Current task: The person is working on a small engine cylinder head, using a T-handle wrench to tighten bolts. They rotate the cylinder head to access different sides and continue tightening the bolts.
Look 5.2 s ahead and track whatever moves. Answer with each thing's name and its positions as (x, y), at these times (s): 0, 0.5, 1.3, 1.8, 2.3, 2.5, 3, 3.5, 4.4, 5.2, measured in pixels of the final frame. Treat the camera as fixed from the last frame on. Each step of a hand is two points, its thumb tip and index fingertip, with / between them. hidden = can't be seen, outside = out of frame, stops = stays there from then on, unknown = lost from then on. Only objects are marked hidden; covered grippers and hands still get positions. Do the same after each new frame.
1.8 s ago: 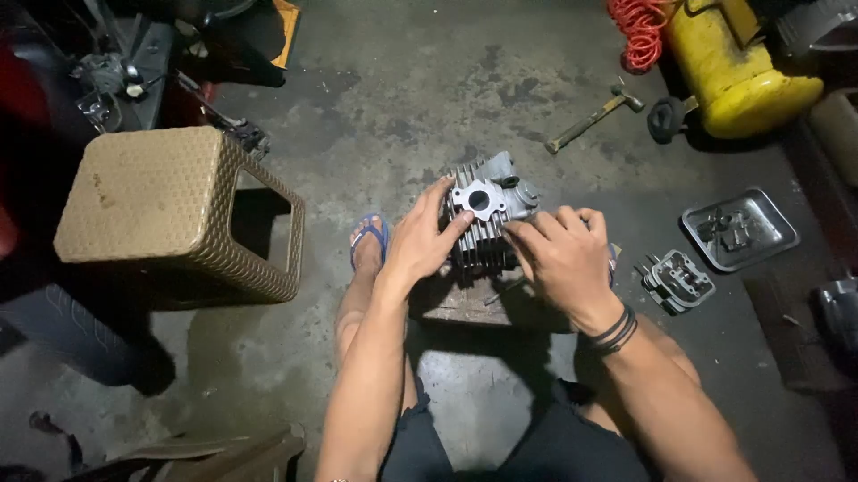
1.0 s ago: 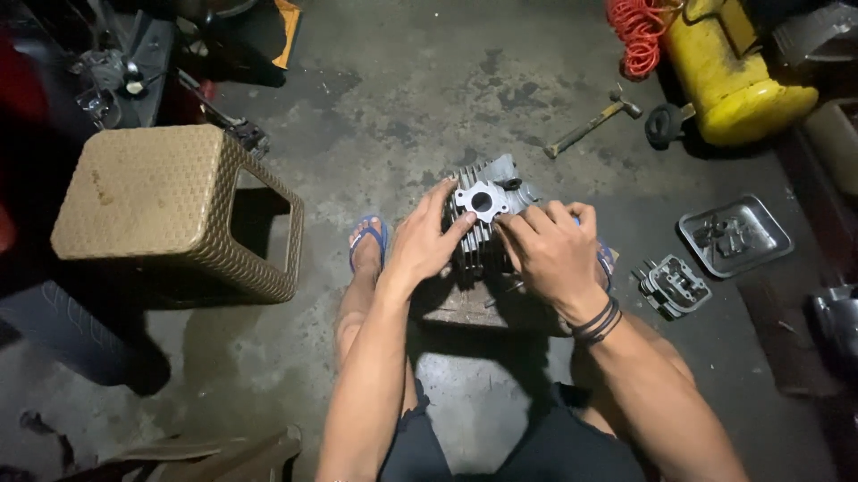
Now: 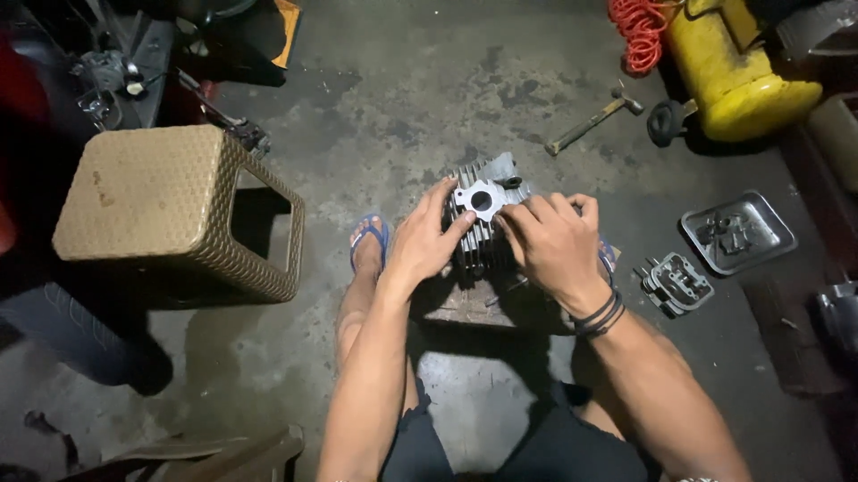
left hand: (472, 216)/(453, 183) (473, 216)/(453, 184) (471, 216)/(452, 181) (473, 216)/(452, 183) (471, 216)/(452, 183) (472, 215)/(452, 183) (471, 215)/(452, 182) (465, 208)/(447, 179) (470, 198)/(461, 173) (472, 210)/(462, 182)
right hand: (502, 216)/(504, 210) (500, 220)/(501, 219) (501, 222)/(502, 224) (502, 218)/(505, 220) (508, 217)/(512, 215) (498, 220)/(501, 219) (498, 222)/(502, 221) (548, 233)/(544, 224) (538, 220)/(540, 213) (518, 249)/(529, 255)

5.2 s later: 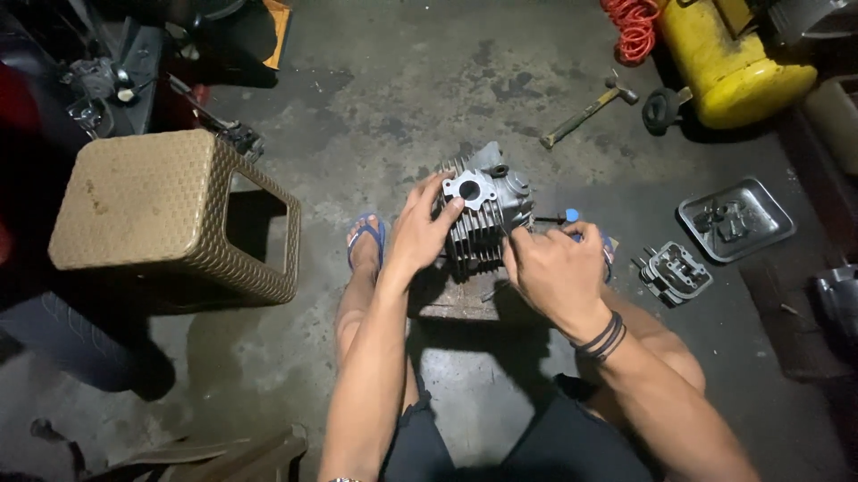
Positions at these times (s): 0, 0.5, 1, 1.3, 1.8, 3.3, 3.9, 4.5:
left hand: (463, 202)/(453, 174) (475, 216)/(459, 170) (481, 219)/(461, 177) (479, 218)/(459, 176) (478, 219)/(458, 179) (475, 217)/(460, 178) stops
right hand: (511, 239)/(522, 244) (509, 241)/(519, 242) (508, 247)/(498, 252) (508, 245)/(497, 247) (504, 235)/(496, 239) (502, 237)/(502, 239) (496, 228)/(496, 227) (495, 228)/(502, 217)

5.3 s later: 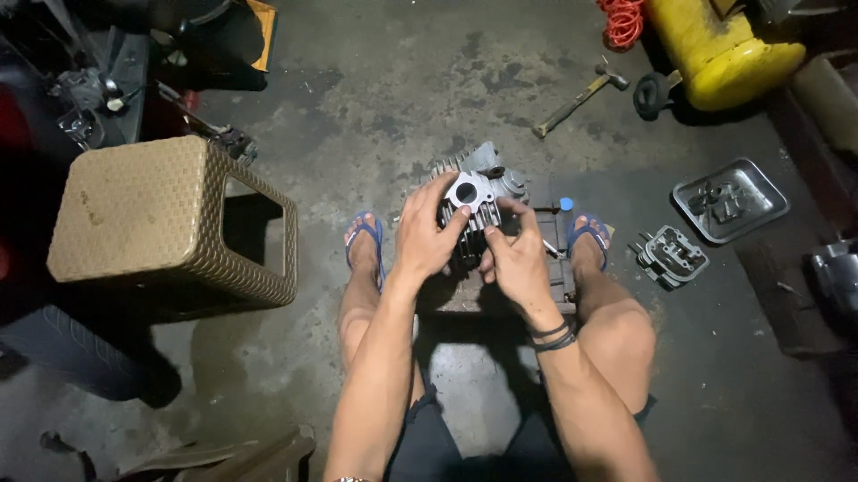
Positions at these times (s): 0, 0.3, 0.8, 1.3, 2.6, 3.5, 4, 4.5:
right hand: (493, 228)/(505, 206) (493, 230)/(508, 199) (490, 227)/(504, 196) (495, 221)/(512, 187) (495, 243)/(503, 203) (493, 249)/(499, 206) (491, 241)/(499, 194) (499, 253)/(507, 215)

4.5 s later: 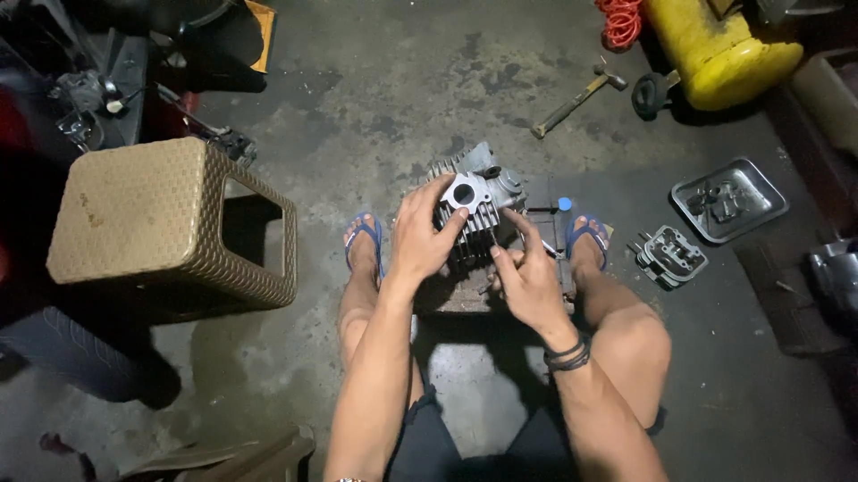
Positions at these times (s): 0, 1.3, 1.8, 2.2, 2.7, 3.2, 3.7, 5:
left hand: (467, 214)/(453, 178) (465, 213)/(451, 179) (465, 215)/(451, 182) (465, 215)/(450, 179) (466, 214)/(450, 179) (464, 213)/(450, 178) (463, 214)/(449, 179) (453, 203)/(450, 178)
right hand: (499, 253)/(507, 215) (504, 235)/(515, 203) (500, 232)/(520, 192) (498, 239)/(515, 196) (498, 235)/(513, 193) (499, 228)/(519, 188) (496, 236)/(514, 191) (496, 240)/(510, 202)

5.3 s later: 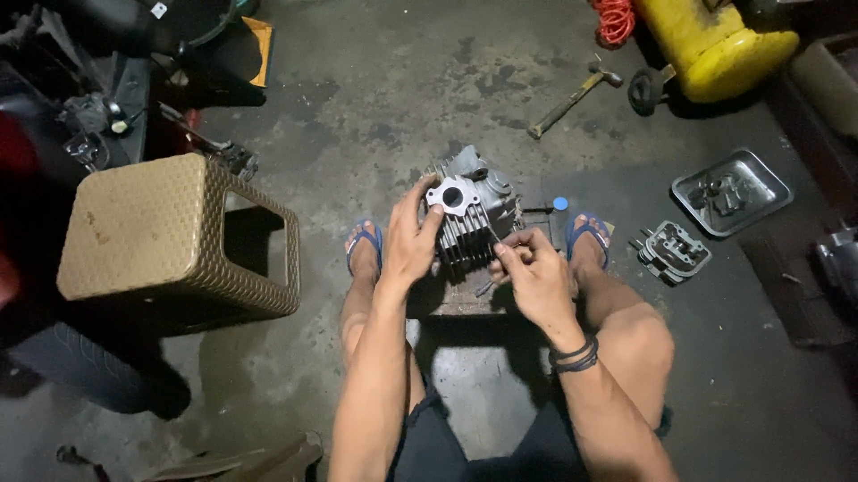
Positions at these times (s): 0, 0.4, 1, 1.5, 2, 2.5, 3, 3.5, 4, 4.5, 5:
thin metal pick tool: (492, 232) (484, 237) (471, 240) hidden hidden hidden hidden hidden hidden hidden hidden
right hand: (495, 250)/(498, 249) (498, 246)/(490, 235) (484, 251)/(476, 243) (473, 250)/(468, 242) (474, 229)/(472, 226) (473, 208)/(476, 206) (477, 216)/(475, 208) (479, 220)/(476, 206) (476, 217)/(473, 210) (481, 216)/(475, 205) (483, 224)/(476, 210)

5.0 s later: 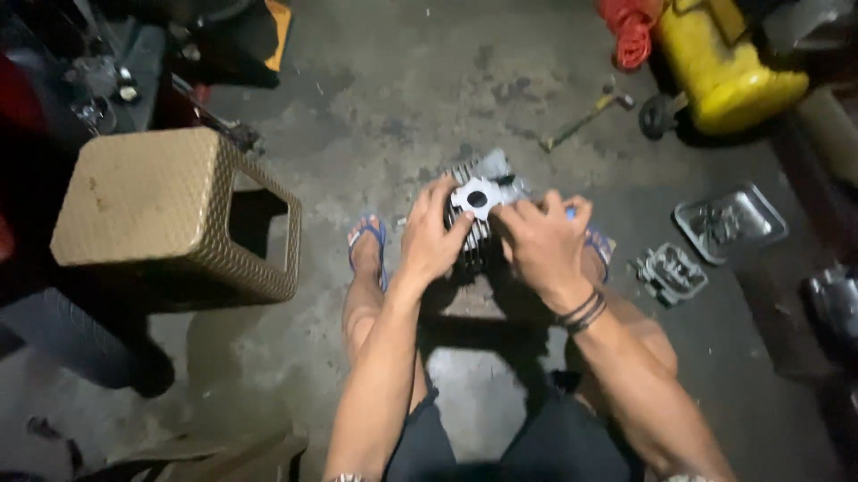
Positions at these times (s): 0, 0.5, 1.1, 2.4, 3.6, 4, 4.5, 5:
finned metal cylinder head: (481, 214) (480, 207) (480, 211) (480, 208) (529, 168) (529, 184) (507, 208) (489, 205)
thin metal pick tool: hidden hidden hidden (522, 211) (546, 214) (550, 228) (534, 194) (513, 189)
left hand: (471, 217)/(457, 183) (470, 209)/(459, 177) (471, 213)/(456, 181) (462, 208)/(452, 177) (538, 227)/(544, 198) (538, 236)/(544, 219) (490, 191)/(481, 161) (494, 203)/(477, 177)
right hand: (503, 227)/(498, 212) (503, 210)/(498, 203) (500, 221)/(500, 214) (538, 217)/(541, 208) (560, 224)/(557, 212) (563, 236)/(557, 227) (548, 203)/(556, 203) (526, 196)/(531, 197)

